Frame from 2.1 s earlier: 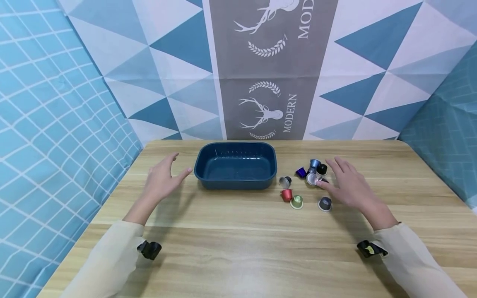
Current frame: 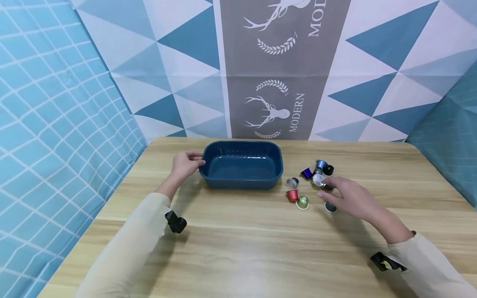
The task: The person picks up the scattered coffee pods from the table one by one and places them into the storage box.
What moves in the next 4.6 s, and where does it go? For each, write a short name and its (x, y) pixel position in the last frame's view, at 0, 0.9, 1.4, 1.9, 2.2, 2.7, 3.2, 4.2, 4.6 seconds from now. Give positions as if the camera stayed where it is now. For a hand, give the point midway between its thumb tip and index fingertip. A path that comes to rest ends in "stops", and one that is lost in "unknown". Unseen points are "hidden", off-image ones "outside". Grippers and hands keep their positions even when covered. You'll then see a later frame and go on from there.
dark blue storage box: (241, 164) (237, 171) (237, 177) (240, 183) (243, 187) (246, 190) stops
left hand: (198, 158) (193, 163) (192, 171) (193, 177) (194, 180) (197, 184) (201, 186) stops
right hand: (318, 189) (318, 197) (317, 200) (319, 202) (319, 205) (320, 208) stops

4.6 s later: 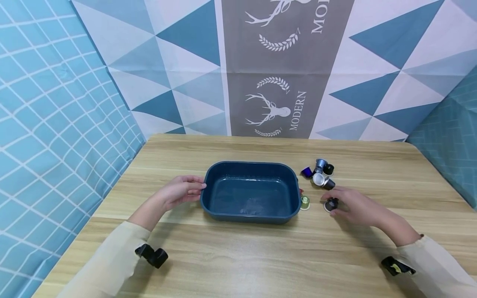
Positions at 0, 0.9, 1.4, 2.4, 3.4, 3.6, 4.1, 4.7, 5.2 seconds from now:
dark gray coffee pod: (332, 204) (332, 204) (330, 203) (323, 189) (314, 180) (311, 179) (306, 176) (295, 176) (285, 177)
right hand: (323, 208) (327, 209) (325, 208) (317, 193) (307, 183) (304, 182) (299, 180) (289, 179) (279, 180)

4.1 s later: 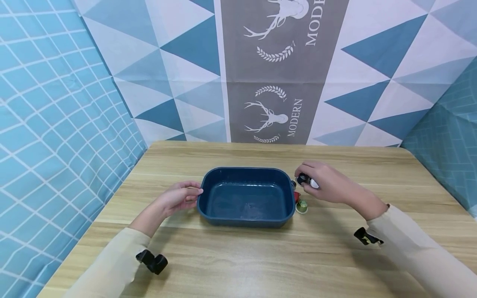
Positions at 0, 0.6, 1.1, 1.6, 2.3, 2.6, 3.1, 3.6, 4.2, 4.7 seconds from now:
dark gray coffee pod: (303, 179) (293, 179) (283, 179) (275, 182) (260, 179) (253, 180) (245, 180) (239, 180) (229, 183) (225, 186)
right hand: (296, 182) (286, 182) (277, 183) (267, 185) (252, 183) (246, 183) (238, 183) (231, 183) (222, 187) (219, 189)

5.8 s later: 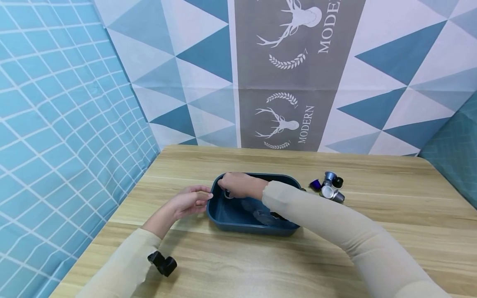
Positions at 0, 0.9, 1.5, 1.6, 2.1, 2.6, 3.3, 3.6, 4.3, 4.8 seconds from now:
right hand: (222, 195) (222, 193) (225, 193) (226, 193) (233, 188) (244, 185) (262, 187) (269, 190) (288, 197) (298, 200)

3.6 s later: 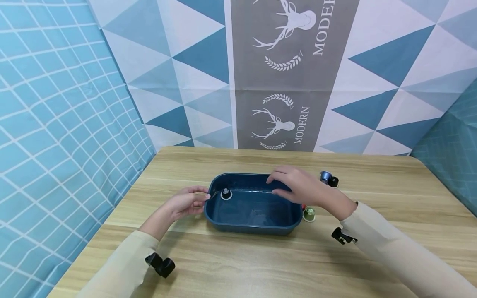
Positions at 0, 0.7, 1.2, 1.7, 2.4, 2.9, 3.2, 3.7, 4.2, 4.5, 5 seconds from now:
right hand: (266, 190) (284, 197) (295, 199) (304, 203) (304, 215) (304, 219) (305, 220) (304, 222) (306, 219) (307, 217) (307, 215)

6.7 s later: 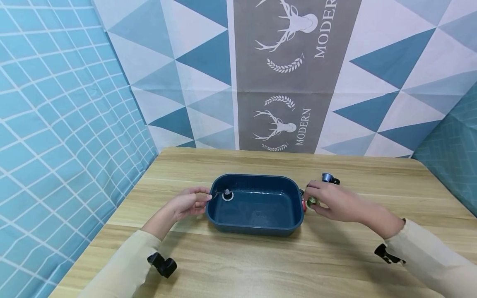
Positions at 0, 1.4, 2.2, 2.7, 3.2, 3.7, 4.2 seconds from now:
light green coffee pod: (312, 202) (295, 192) (285, 191) (280, 191) (274, 190) (269, 189) (264, 189)
right hand: (305, 207) (289, 197) (280, 196) (274, 196) (268, 195) (262, 194) (258, 193)

